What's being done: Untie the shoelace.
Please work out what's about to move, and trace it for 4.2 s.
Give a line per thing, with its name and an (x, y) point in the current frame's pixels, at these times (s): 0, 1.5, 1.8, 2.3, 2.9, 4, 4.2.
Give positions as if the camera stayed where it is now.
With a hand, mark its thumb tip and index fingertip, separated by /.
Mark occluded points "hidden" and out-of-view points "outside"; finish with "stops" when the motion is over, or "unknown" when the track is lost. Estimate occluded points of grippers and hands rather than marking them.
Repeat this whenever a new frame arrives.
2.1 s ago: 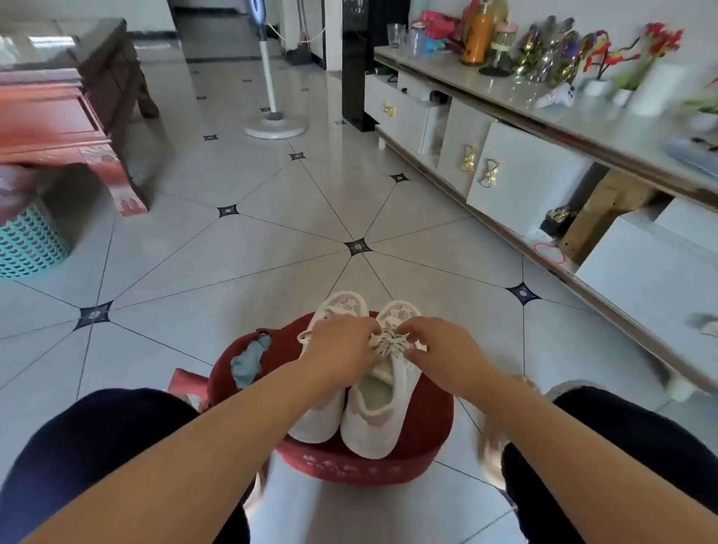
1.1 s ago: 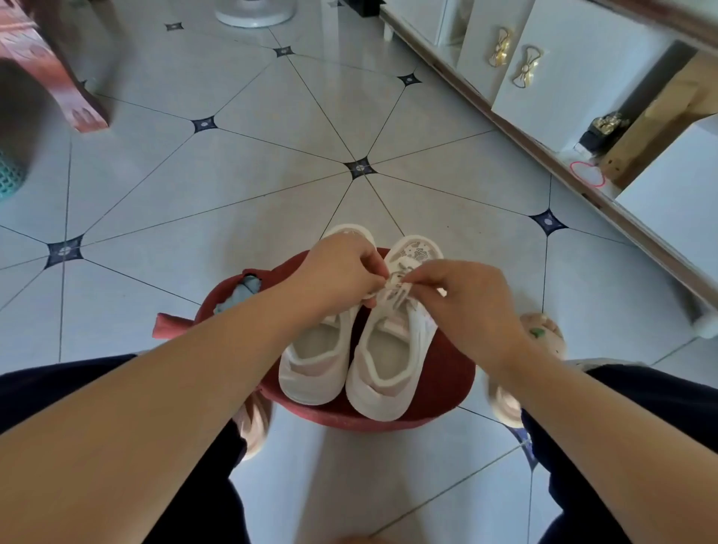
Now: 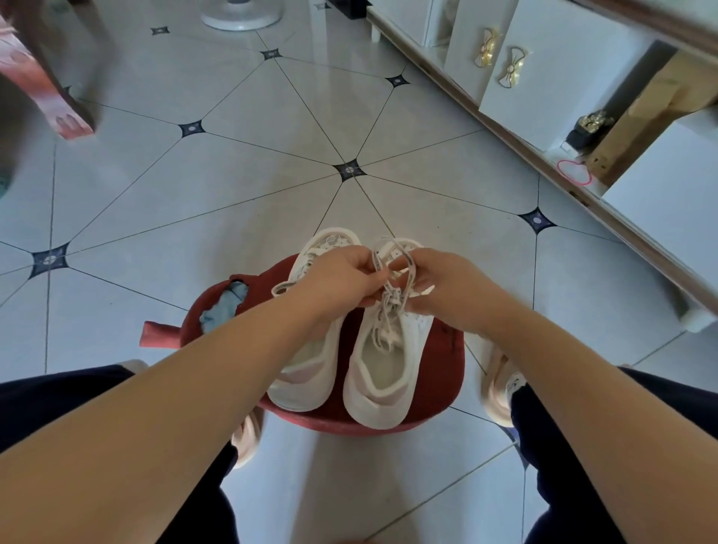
white shoelace: (390, 294) (397, 320) (396, 319) (400, 315) (399, 302) (407, 297) (400, 303)
left hand: (386, 272)/(391, 277) (393, 302)/(394, 289) (392, 295)/(398, 291) (404, 294)/(401, 285) (402, 291)/(401, 291) (400, 285)/(399, 285) (397, 282)/(399, 277)
right hand: (393, 303)/(385, 275) (400, 302)/(399, 295) (407, 294)/(396, 283) (406, 289)/(400, 270) (425, 270)/(406, 269) (445, 278)/(434, 255) (408, 274)/(396, 285)

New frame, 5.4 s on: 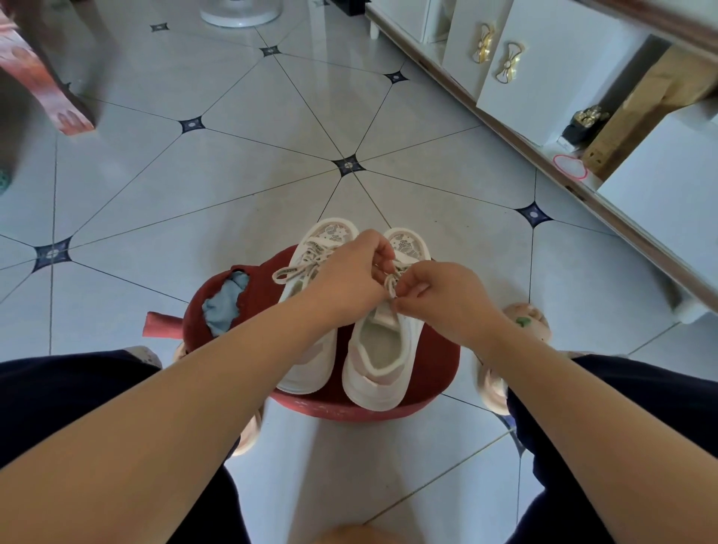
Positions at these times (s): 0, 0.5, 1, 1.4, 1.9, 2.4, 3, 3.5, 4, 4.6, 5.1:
white sneaker: (387, 321) (387, 321) (387, 321) (387, 321) (390, 321) (418, 318) (420, 320) (418, 320) (421, 320) (419, 321) (413, 324)
white shoelace: (392, 285) (397, 273) (406, 279) (395, 271) (414, 281) (427, 285) (427, 283) (402, 275) (419, 275) (425, 277) (418, 278)
left hand: (388, 287)/(398, 256) (380, 267)/(386, 255) (376, 223)/(379, 210) (382, 247)/(382, 220) (399, 280)/(402, 278) (419, 283)/(423, 264) (437, 296)/(426, 249) (363, 233)/(364, 239) (392, 259)/(409, 256) (441, 300)/(415, 274) (398, 287)/(396, 285)
right hand: (389, 298)/(395, 292) (412, 273)/(408, 266) (575, 171)/(575, 162) (394, 321)/(406, 287) (400, 307)/(421, 267) (432, 299)/(445, 275) (432, 304)/(441, 286) (431, 301)/(433, 296) (434, 299)/(434, 295) (433, 296)/(419, 269) (451, 276)/(453, 273)

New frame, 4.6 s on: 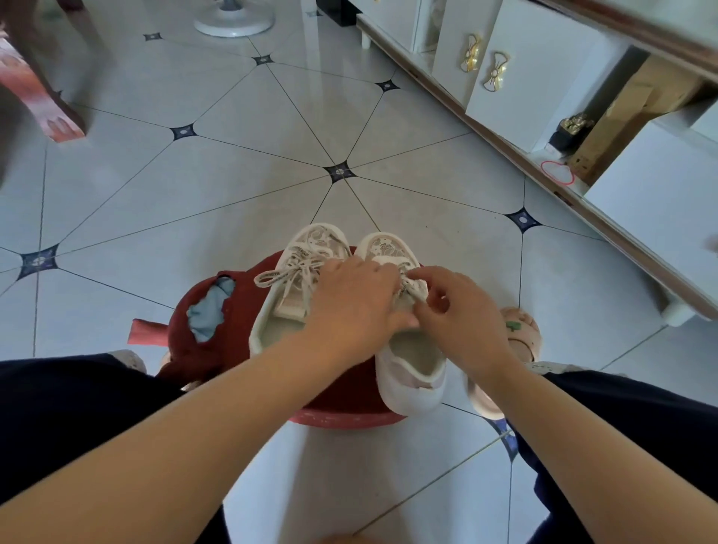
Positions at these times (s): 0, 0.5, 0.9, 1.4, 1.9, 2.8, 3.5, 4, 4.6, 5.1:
white shoelace: (408, 280) (401, 282) (395, 279) (406, 290) (407, 286) (395, 282) (386, 283) (388, 279) (408, 289) (397, 285)
left hand: (423, 304)/(399, 278) (381, 291)/(379, 290) (390, 293)/(387, 287) (387, 293)/(385, 289) (378, 291)/(377, 290) (369, 269)/(376, 268) (348, 238)/(354, 239) (362, 226)/(364, 232) (385, 307)/(388, 304) (387, 287)/(383, 271)
right hand: (416, 300)/(402, 273) (434, 279)/(436, 277) (398, 307)/(392, 289) (402, 296)/(390, 270) (507, 233)/(500, 233) (418, 303)/(422, 306) (415, 303)/(420, 306) (419, 304)/(421, 305) (412, 305)/(416, 307) (392, 298)/(394, 279)

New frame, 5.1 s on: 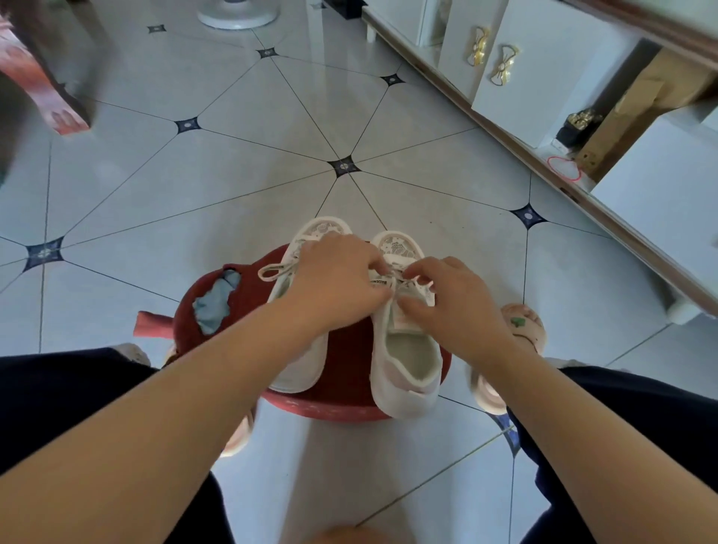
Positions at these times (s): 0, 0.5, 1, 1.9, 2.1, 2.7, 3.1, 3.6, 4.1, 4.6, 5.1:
white shoelace: (404, 278) (402, 279) (413, 274) (390, 277) (409, 274) (407, 275) (400, 274) (416, 277) (402, 271) (385, 268) (416, 278)
left hand: (394, 281)/(391, 264) (393, 278)/(387, 258) (390, 278)/(385, 277) (389, 285)/(384, 281) (382, 284)/(380, 283) (380, 284)/(378, 284) (387, 285)/(387, 274) (412, 266)/(409, 263) (396, 269)/(392, 252) (354, 211)/(357, 213) (403, 263)/(407, 272)
right hand: (399, 292)/(401, 273) (401, 282)/(400, 277) (428, 283)/(413, 256) (396, 289)/(402, 293) (447, 238)/(448, 245) (450, 237)/(448, 243) (405, 283)/(418, 272) (437, 283)/(422, 281) (433, 286)/(419, 283) stops

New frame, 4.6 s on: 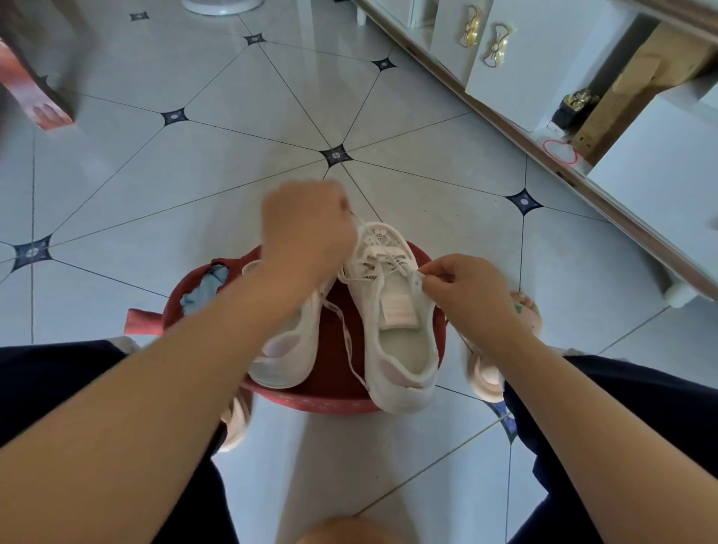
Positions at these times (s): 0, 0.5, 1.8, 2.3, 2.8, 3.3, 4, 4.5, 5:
white shoelace: (374, 259) (406, 268) (390, 265) (386, 259) (377, 264) (394, 260) (386, 261) (400, 265) (401, 262)
left hand: (339, 201)/(343, 203) (392, 253)/(396, 262) (396, 265)/(378, 263) (360, 267)/(360, 265) (370, 268)/(372, 267) (366, 268)/(369, 269) (365, 270)/(368, 269) (361, 270)/(363, 273) (386, 257)/(389, 242)
right hand: (427, 276)/(413, 273) (422, 275)/(408, 271) (394, 278)/(386, 256) (412, 251)/(406, 251) (383, 271)/(383, 261) (436, 240)/(435, 229) (409, 267)/(402, 244) (466, 211)/(463, 215) (385, 285)/(406, 257)

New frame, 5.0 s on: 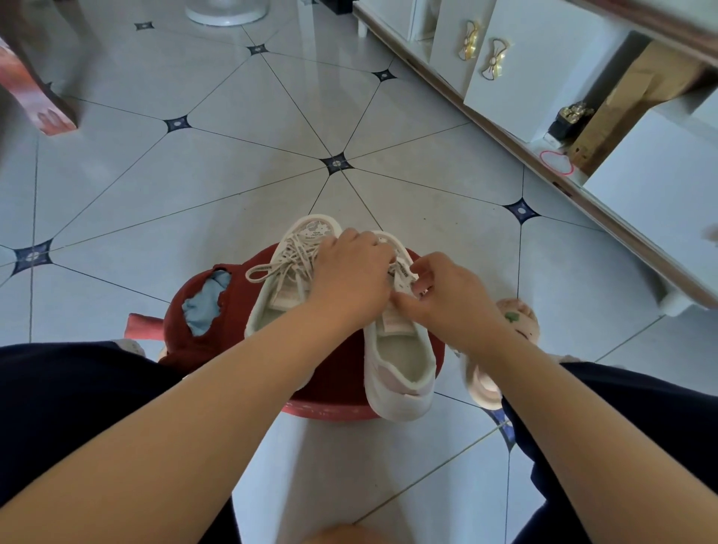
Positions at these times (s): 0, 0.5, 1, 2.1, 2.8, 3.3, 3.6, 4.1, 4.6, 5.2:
white shoelace: (402, 269) (391, 266) (398, 267) (357, 254) (363, 252) (400, 268) (365, 257) (402, 271) (351, 267) (380, 260)
left hand: (388, 264)/(390, 249) (367, 247)/(375, 233) (386, 255)/(390, 265) (324, 211)/(320, 208) (347, 206)/(352, 212) (400, 260)/(386, 257) (356, 220)/(359, 228) (404, 264)/(399, 250) (334, 228)/(342, 231) (377, 262)/(369, 254)
right hand: (386, 292)/(407, 264) (413, 285)/(411, 265) (420, 285)/(419, 270) (418, 284)/(412, 273) (416, 284)/(410, 275) (409, 280)/(409, 275) (415, 285)/(409, 276) (413, 285)/(408, 277) (412, 286)/(405, 277) (389, 264)/(384, 261)

